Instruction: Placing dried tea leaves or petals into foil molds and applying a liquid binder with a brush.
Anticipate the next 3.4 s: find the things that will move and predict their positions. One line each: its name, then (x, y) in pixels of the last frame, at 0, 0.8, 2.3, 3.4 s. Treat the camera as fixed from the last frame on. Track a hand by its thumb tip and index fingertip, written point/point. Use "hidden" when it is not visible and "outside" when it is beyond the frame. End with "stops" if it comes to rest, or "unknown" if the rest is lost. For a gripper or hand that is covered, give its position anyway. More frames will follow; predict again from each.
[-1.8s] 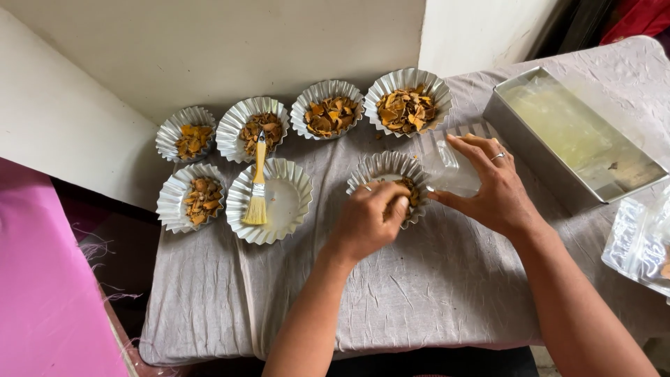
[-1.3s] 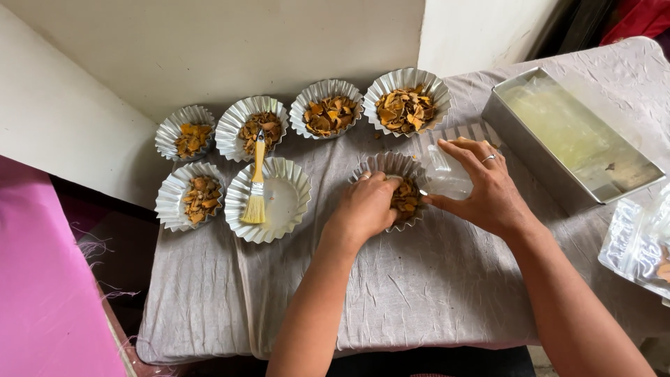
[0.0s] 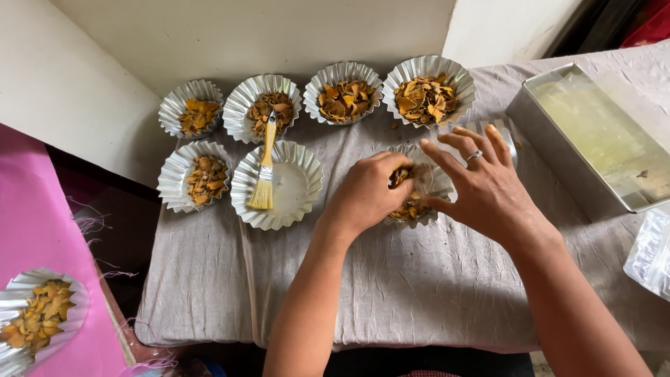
clear plastic pouch: (445, 173) (441, 167) (456, 162) (449, 164)
yellow-handled brush: (266, 165) (266, 165) (270, 160) (284, 110)
left hand: (414, 183)/(415, 164) (411, 163)/(419, 140) (269, 176)/(248, 176) (319, 203)/(297, 201)
right hand: (425, 202)/(424, 143) (421, 200)/(437, 134) (429, 197)/(452, 128) (428, 204)/(447, 131)

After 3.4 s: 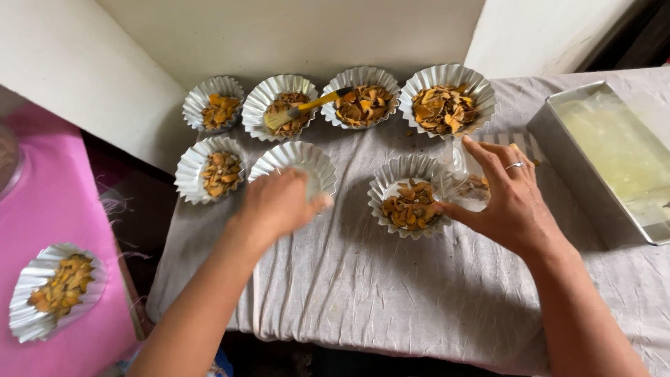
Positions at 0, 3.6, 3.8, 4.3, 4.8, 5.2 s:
clear plastic pouch: (464, 175) (472, 177) (471, 176) (476, 174) (466, 200) (478, 189)
fluted foil mold of dried petals: hidden (184, 360) (225, 279) (287, 174) stops
fluted foil mold of dried petals: (58, 291) (58, 291) (58, 291) (58, 291) (42, 289) (135, 273)
left hand: (330, 204)/(309, 199) (215, 372)/outside (265, 308)/(256, 301) (292, 222)/(293, 184) (89, 290)/(39, 290) (183, 289)/(155, 261)
right hand: (439, 214)/(465, 141) (449, 211)/(474, 137) (450, 208)/(476, 136) (455, 209)/(480, 138) (449, 240)/(461, 168) (460, 229)/(481, 156)

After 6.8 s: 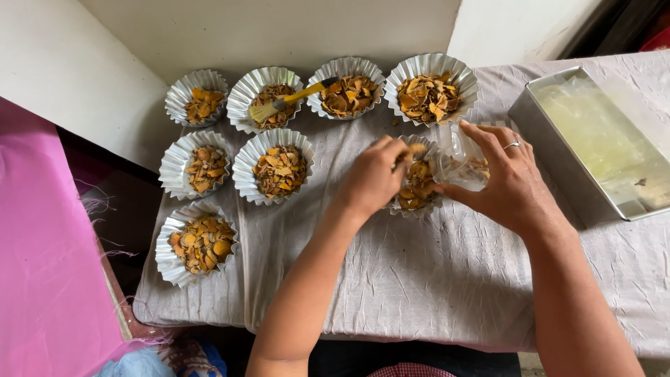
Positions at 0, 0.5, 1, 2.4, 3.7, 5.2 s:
clear plastic pouch: (462, 159) (455, 159) (456, 159) (483, 159) (480, 160) (486, 159)
fluted foil mold of dried petals: (196, 244) (196, 244) (196, 244) (196, 244) (273, 170) (269, 171)
left hand: (408, 163)/(413, 158) (431, 145)/(424, 134) (437, 164)/(443, 152) (292, 223)/(263, 203) (330, 213)/(324, 184) (416, 170)/(440, 159)
right hand: (441, 192)/(462, 123) (430, 192)/(457, 124) (433, 190)/(454, 125) (467, 193)/(475, 125) (457, 192)/(471, 124) (463, 191)/(481, 125)

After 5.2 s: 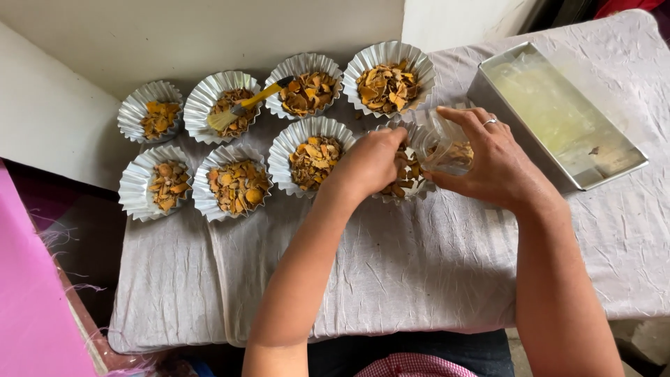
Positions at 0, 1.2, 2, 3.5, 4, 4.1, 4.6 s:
left hand: (382, 164)/(405, 150) (417, 128)/(408, 132) (419, 124)/(414, 120) (392, 176)/(409, 167) (374, 189)/(391, 176) (377, 181)/(396, 166) (387, 170)/(403, 166)
right hand: (428, 181)/(438, 113) (415, 177)/(434, 107) (412, 177)/(431, 107) (441, 170)/(453, 106) (434, 173)/(449, 105) stops

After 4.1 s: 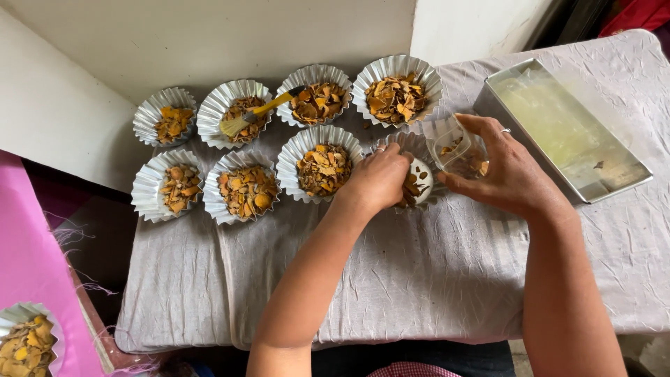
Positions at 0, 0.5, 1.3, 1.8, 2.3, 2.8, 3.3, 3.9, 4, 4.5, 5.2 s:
clear plastic pouch: (460, 149) (459, 149) (454, 151) (453, 158) (448, 156) (453, 159) (456, 152) (455, 152) (455, 152) (456, 154) (464, 147)
left hand: (385, 189)/(404, 174) (395, 178)/(410, 175) (410, 138)/(421, 134) (430, 149)/(446, 134) (414, 145)/(419, 132) (437, 154)/(430, 149) (386, 198)/(395, 187) (394, 183)/(408, 187) (400, 166)/(404, 176) (432, 140)/(449, 128) (410, 191)/(409, 193)
right hand: (442, 181)/(458, 117) (440, 185)/(457, 118) (445, 187)/(456, 120) (443, 191)/(445, 126) (431, 190)/(444, 124) (436, 192)/(442, 125) (439, 185)/(454, 118) (439, 185)/(453, 120) (440, 187)/(452, 121) (440, 188)/(450, 122) (448, 178)/(464, 113)

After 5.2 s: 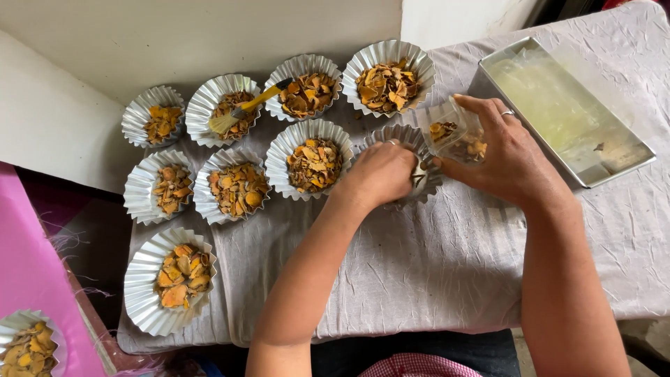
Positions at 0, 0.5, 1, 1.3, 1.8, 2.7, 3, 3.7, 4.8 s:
clear plastic pouch: (456, 134) (452, 136) (451, 135) (450, 136) (448, 139) (446, 146) (445, 140) stops
left hand: (404, 181)/(403, 183) (400, 177)/(409, 176) (392, 201)/(402, 182) (379, 173)/(395, 171) (405, 180)/(404, 171) (432, 142)/(421, 137) (411, 134)/(413, 128) (376, 197)/(390, 181) (398, 184)/(407, 181)
right hand: (441, 167)/(456, 98) (442, 170)/(452, 101) (440, 170)/(450, 101) (440, 171)/(450, 102) (437, 174)/(448, 106) (430, 181)/(436, 113) (434, 178)/(442, 108) (440, 174)/(450, 104) (438, 174)/(447, 105)

